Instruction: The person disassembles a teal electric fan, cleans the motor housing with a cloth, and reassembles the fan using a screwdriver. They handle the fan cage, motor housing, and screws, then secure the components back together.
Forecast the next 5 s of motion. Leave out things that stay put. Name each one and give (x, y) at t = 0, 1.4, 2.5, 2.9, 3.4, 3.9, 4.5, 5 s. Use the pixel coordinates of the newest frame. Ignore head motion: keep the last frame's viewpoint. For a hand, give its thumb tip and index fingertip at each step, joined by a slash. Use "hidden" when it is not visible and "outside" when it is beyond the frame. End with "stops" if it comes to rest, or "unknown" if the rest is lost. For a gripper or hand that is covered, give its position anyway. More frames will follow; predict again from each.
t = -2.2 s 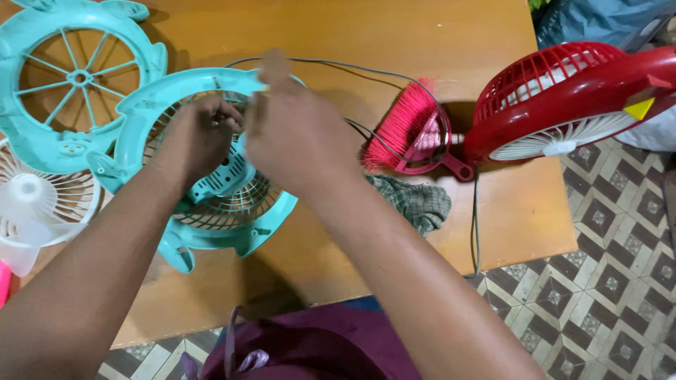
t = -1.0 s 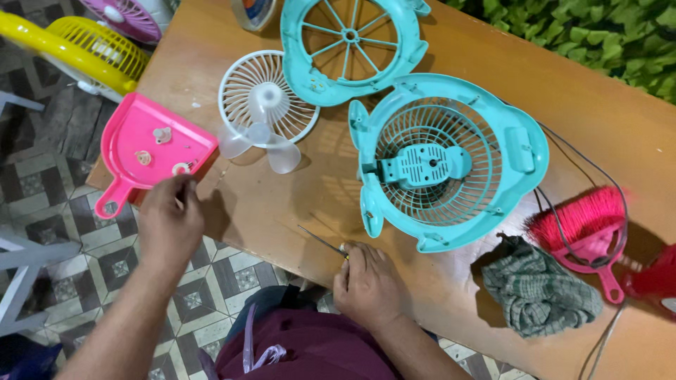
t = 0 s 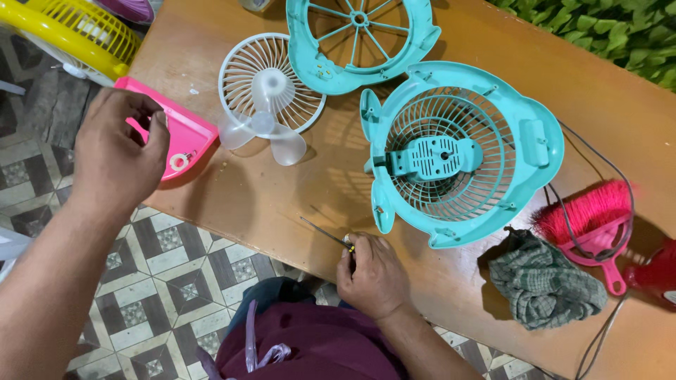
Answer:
teal fan cage with motor housing: (456, 154) (433, 127) (440, 125) (434, 124) (432, 123) (436, 127) (434, 128) (452, 128)
yellow and black screwdriver: (344, 245) (482, 268) (476, 264) (481, 264) (487, 266) (487, 268) (501, 265) (582, 208)
left hand: (164, 125)/(154, 119) (468, 131)/(464, 129) (470, 138)/(472, 125) (459, 140)/(463, 136) (455, 141)/(458, 140) (459, 142)/(462, 141) (457, 146)/(462, 140) (417, 142)/(415, 86)
right hand: (347, 253)/(352, 241) (484, 282)/(494, 265) (476, 278)/(486, 261) (480, 278)/(492, 261) (487, 281)/(499, 264) (485, 283)/(497, 265) (501, 277)/(507, 263) (583, 231)/(591, 210)

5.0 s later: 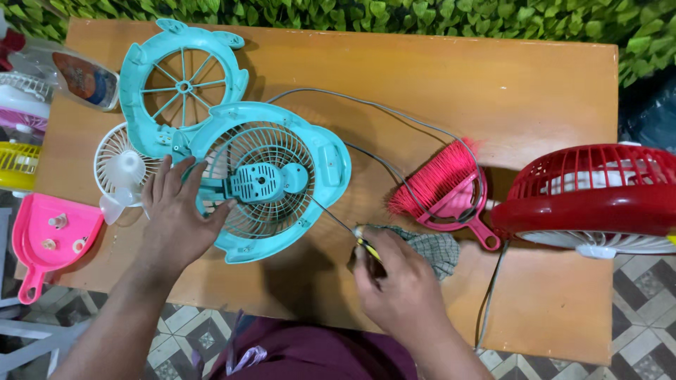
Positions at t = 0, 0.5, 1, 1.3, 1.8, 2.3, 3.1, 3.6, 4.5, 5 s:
teal fan cage with motor housing: (266, 180) (262, 177) (261, 177) (261, 177) (262, 177) (260, 177) (259, 178) (255, 179) stops
yellow and black screwdriver: (357, 236) (316, 202) (317, 204) (316, 202) (317, 203) hidden hidden hidden hidden hidden
left hand: (231, 203)/(206, 161) (243, 213)/(227, 176) (241, 213)/(228, 176) (242, 212)/(226, 176) (243, 212)/(228, 177) (239, 213)/(232, 183) (241, 214)/(229, 182) stops
right hand: (362, 258)/(366, 237) (299, 205)/(307, 194) (302, 211)/(308, 197) (303, 212)/(310, 196) (303, 209)/(311, 195) (272, 179)/(288, 169) (273, 182)/(271, 175) (252, 171)/(248, 158) (273, 185)/(268, 173) (259, 179)/(254, 164)

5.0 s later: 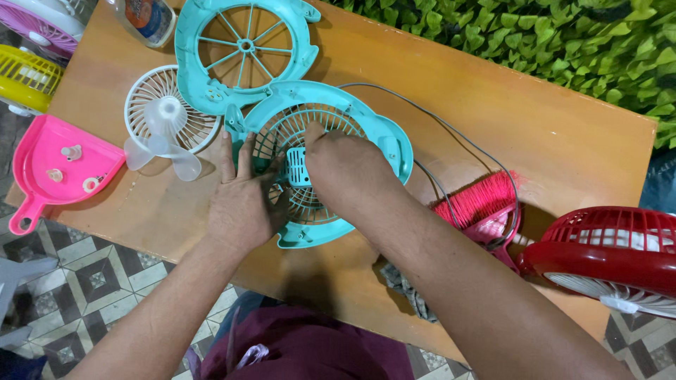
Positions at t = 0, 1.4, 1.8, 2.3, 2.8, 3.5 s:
yellow and black screwdriver: hidden hidden hidden hidden (426, 243) (401, 237)
translucent three-blade fan propeller: (158, 145) (158, 145) (158, 145) (158, 145) (158, 145) (179, 142)
green checkered cloth: (405, 287) (405, 287) (405, 287) (405, 287) (405, 287) (438, 303)
left hand: (286, 195)/(282, 158) (284, 196)/(279, 159) (282, 194)/(280, 155) (279, 201)/(271, 155) (224, 214)/(220, 190) (173, 151)/(146, 123)
right hand: (326, 167)/(325, 150) (339, 171)/(345, 147) (327, 168)/(328, 160) (316, 162)/(318, 159) (422, 247)/(431, 247) (455, 285)/(492, 280)

